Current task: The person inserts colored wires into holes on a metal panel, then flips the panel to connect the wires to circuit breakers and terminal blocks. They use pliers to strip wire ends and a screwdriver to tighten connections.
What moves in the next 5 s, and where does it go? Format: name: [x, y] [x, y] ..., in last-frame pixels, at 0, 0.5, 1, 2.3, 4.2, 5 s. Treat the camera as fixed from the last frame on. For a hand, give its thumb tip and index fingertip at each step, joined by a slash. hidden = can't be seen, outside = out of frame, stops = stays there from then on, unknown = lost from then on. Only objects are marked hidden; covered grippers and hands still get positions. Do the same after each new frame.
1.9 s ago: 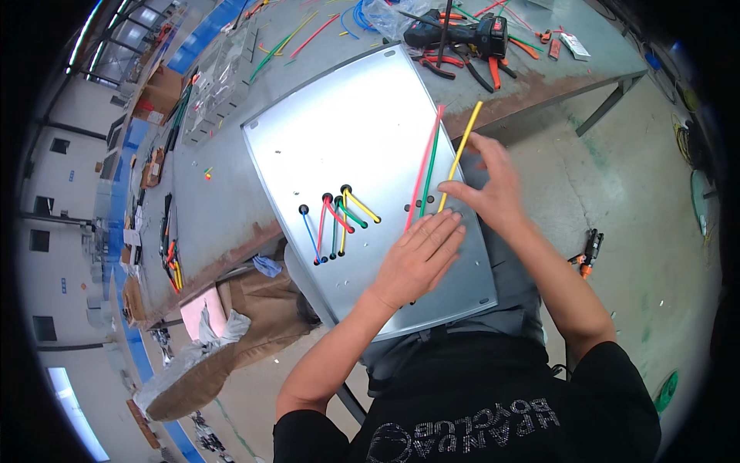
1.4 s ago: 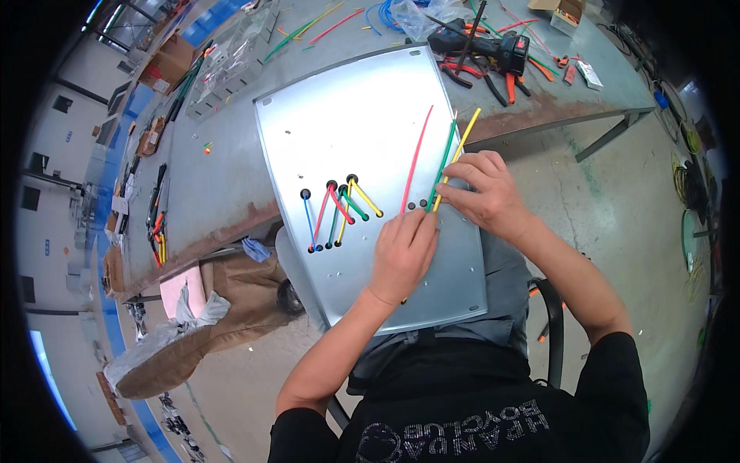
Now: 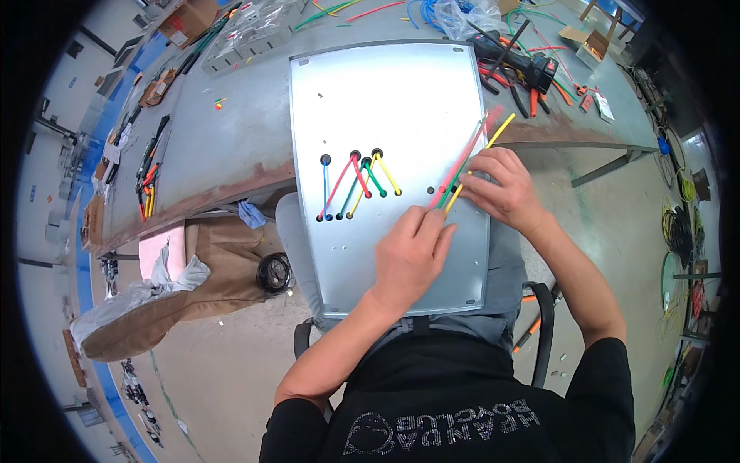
yellow wire: [454, 198] [464, 195] [440, 215] [455, 260] [458, 181] [420, 216]
green wire: [451, 188] [460, 168] [467, 150] [435, 213] [461, 159] [415, 244]
red wire: [456, 171] [462, 157] [458, 167] [439, 202] [459, 172] [441, 173]
left hand: [450, 229]/[440, 218] [450, 209]/[444, 206] [433, 223]/[432, 219] [465, 285]/[463, 275] [438, 213]/[431, 200] [436, 208]/[441, 205]
right hand: [468, 194]/[466, 178] [470, 197]/[467, 183] [454, 210]/[449, 193] [457, 239]/[461, 221] [458, 202]/[468, 197] [459, 199]/[450, 185]

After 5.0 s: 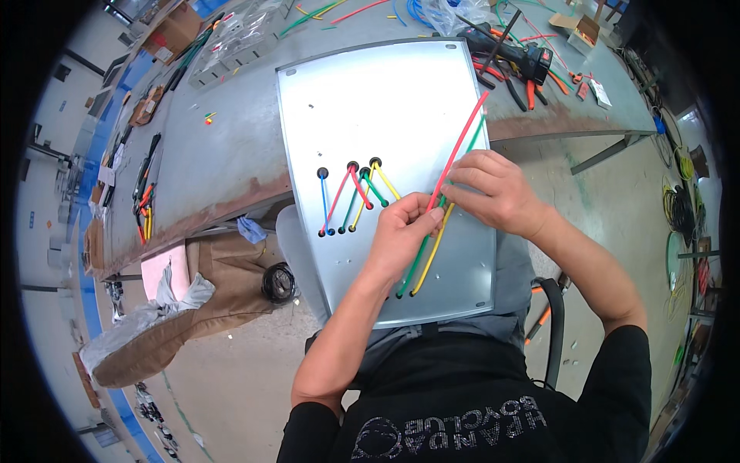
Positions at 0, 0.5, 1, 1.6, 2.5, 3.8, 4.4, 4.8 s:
green wire: [421, 251] [390, 250] [458, 255] [464, 262] [443, 206] [424, 247] stops
red wire: [443, 176] [366, 218] [491, 265] [507, 287] [459, 166] [368, 243] [431, 261] [427, 270]
left hand: [439, 212]/[444, 209] [397, 256]/[390, 252] [447, 284]/[444, 273] [456, 291]/[454, 279] [441, 219]/[428, 215] [374, 253]/[372, 246] [428, 284]/[425, 268] [425, 288]/[422, 272]
right hand: [463, 202]/[453, 189] [406, 241]/[397, 228] [450, 248]/[447, 228] [446, 252]/[449, 236] [455, 213]/[448, 196] [387, 242]/[373, 229] [433, 259]/[428, 248] [429, 265]/[426, 252]

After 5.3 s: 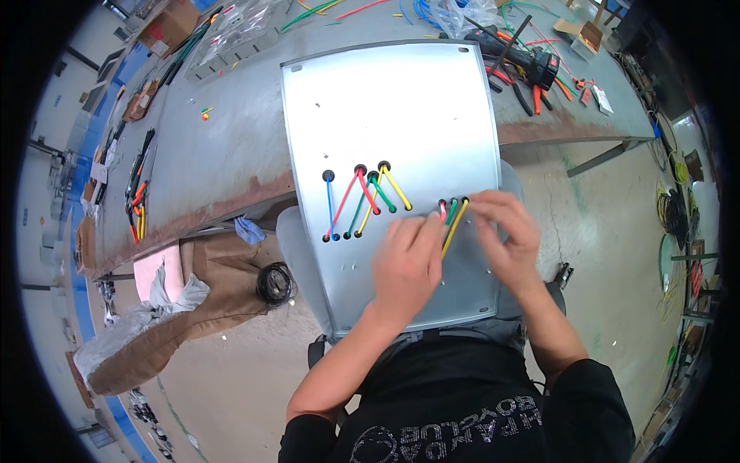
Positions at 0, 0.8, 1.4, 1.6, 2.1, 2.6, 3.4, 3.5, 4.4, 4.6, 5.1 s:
yellow wire: [453, 229] [454, 243] [458, 211] [460, 204] [440, 229] [442, 217] [429, 274] [428, 271] [439, 247] stops
green wire: [451, 213] [445, 218] [443, 211] [443, 208] [429, 229] [431, 218] [417, 278] [416, 274] [428, 251] stops
red wire: [443, 212] [432, 204] [417, 218] [417, 217] [403, 229] [401, 226] [394, 278] [393, 276] [408, 247] stops
left hand: [439, 238]/[439, 219] [430, 204]/[422, 170] [467, 279]/[473, 257] [470, 268]/[476, 250] [458, 300]/[476, 270] [466, 292]/[485, 259] [480, 245]/[490, 211] [479, 242]/[491, 209] [437, 150]/[413, 106] [450, 156]/[421, 108] [316, 233]/[305, 226]
right hand: [478, 219]/[475, 205] [446, 206]/[498, 146] [459, 194]/[492, 143] [466, 191]/[490, 146] [444, 202]/[489, 146] [478, 167]/[479, 148] [499, 167]/[464, 177] [501, 169]/[466, 176] [492, 195]/[464, 200] [500, 195]/[471, 200] [486, 176]/[466, 181]

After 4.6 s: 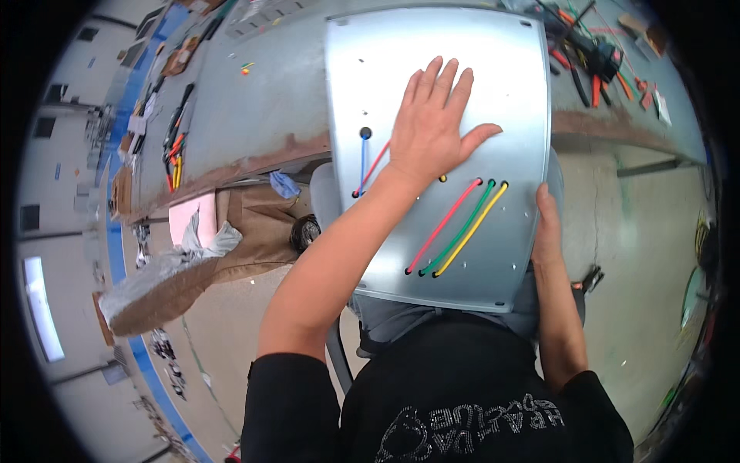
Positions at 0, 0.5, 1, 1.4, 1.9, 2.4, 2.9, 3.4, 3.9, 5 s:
metal mounting panel with breakers: [439, 156] [433, 163] [463, 100] [545, 30] [531, 14] [444, 31] [327, 81] [319, 127] [394, 87] [410, 70]
left hand: [490, 141]/[464, 88] [348, 201]/[339, 193] [387, 139]/[398, 151] [477, 89]/[484, 96] [502, 79]/[518, 96] [436, 156]/[422, 122] [368, 164]/[345, 138] [325, 206]/[323, 182] [382, 167]/[391, 157] [434, 248]/[433, 234]
right hand: [539, 188]/[509, 189] [525, 167]/[504, 169] [519, 33]/[506, 35] unknown

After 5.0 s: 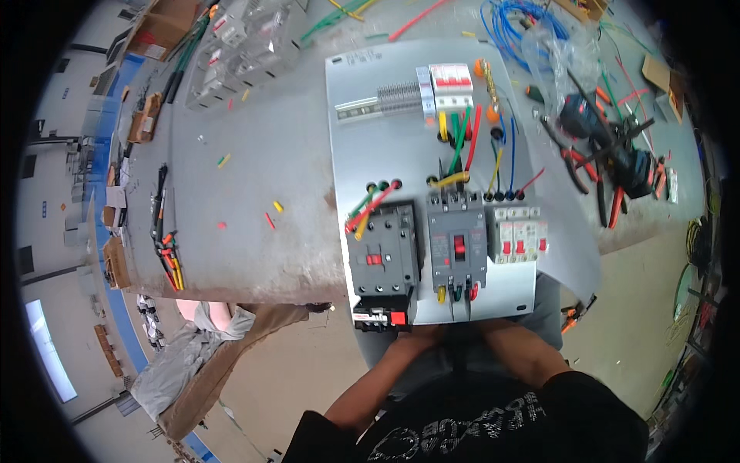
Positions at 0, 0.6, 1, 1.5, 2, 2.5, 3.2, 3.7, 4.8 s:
yellow wire: [363, 220] [363, 220] [361, 188] [358, 152] [374, 134] [356, 141] [352, 133] [355, 136] [361, 127]
green wire: [365, 203] [372, 184] [378, 170] [388, 144] [396, 137] [387, 127] [385, 141] [385, 141] [388, 123]
red wire: [373, 206] [373, 206] [358, 200] [378, 147] [390, 125] [374, 127] [385, 140] stops
left hand: [443, 321]/[442, 306] [306, 255]/[303, 229] [370, 196]/[368, 170] [371, 136]/[371, 142] [386, 88]/[386, 106] [383, 162]/[382, 152] [386, 160]/[376, 160] [386, 156]/[374, 157] [395, 153]/[395, 147]
right hand: [436, 314]/[440, 302] [438, 300]/[437, 280] [442, 289]/[430, 265] [387, 170]/[378, 137] [400, 174]/[399, 121] [372, 158]/[377, 113] [346, 101]/[352, 97] [348, 101]/[357, 98] [369, 85]/[382, 84]

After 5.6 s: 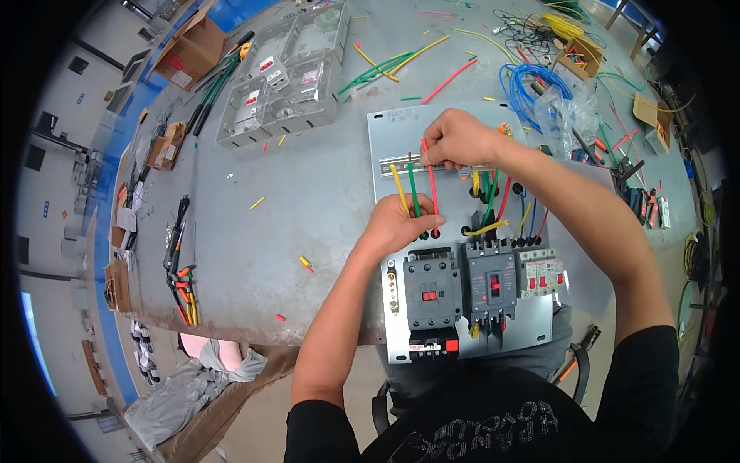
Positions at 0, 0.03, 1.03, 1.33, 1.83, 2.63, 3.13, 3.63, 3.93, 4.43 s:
metal mounting panel with breakers: [462, 234] [462, 234] [462, 234] [462, 234] [462, 234] [468, 232] [455, 228] [443, 239] stops
yellow wire: [401, 194] [402, 195] [391, 197] [389, 194] [391, 199] [380, 211] [372, 205] [358, 232] stops
green wire: [414, 194] [414, 195] [406, 194] [409, 198] [416, 223] [406, 210] [400, 209] [382, 225] stops
red wire: [432, 188] [432, 188] [425, 196] [422, 197] [424, 208] [406, 201] [399, 198] [382, 216] stops
short yellow wire: [487, 228] [487, 228] [487, 228] [487, 228] [487, 228] [487, 228] [487, 228] [470, 232] [461, 235] [458, 217]
left hand: [441, 222]/[433, 221] [440, 221]/[432, 220] [437, 211]/[436, 205] [432, 192]/[437, 188] [422, 175]/[430, 178] [376, 184]/[371, 175] [392, 209]/[390, 204] [378, 256]/[367, 253] [456, 253]/[434, 212] [464, 237]/[467, 205]
right hand: [424, 162]/[433, 162] [423, 162]/[432, 161] [411, 155]/[415, 159] [443, 149]/[430, 140] [486, 208]/[477, 193] [550, 327]/[555, 318] [528, 336]/[525, 322] [536, 336]/[543, 323] [526, 322]/[529, 285] [492, 161]/[490, 161]

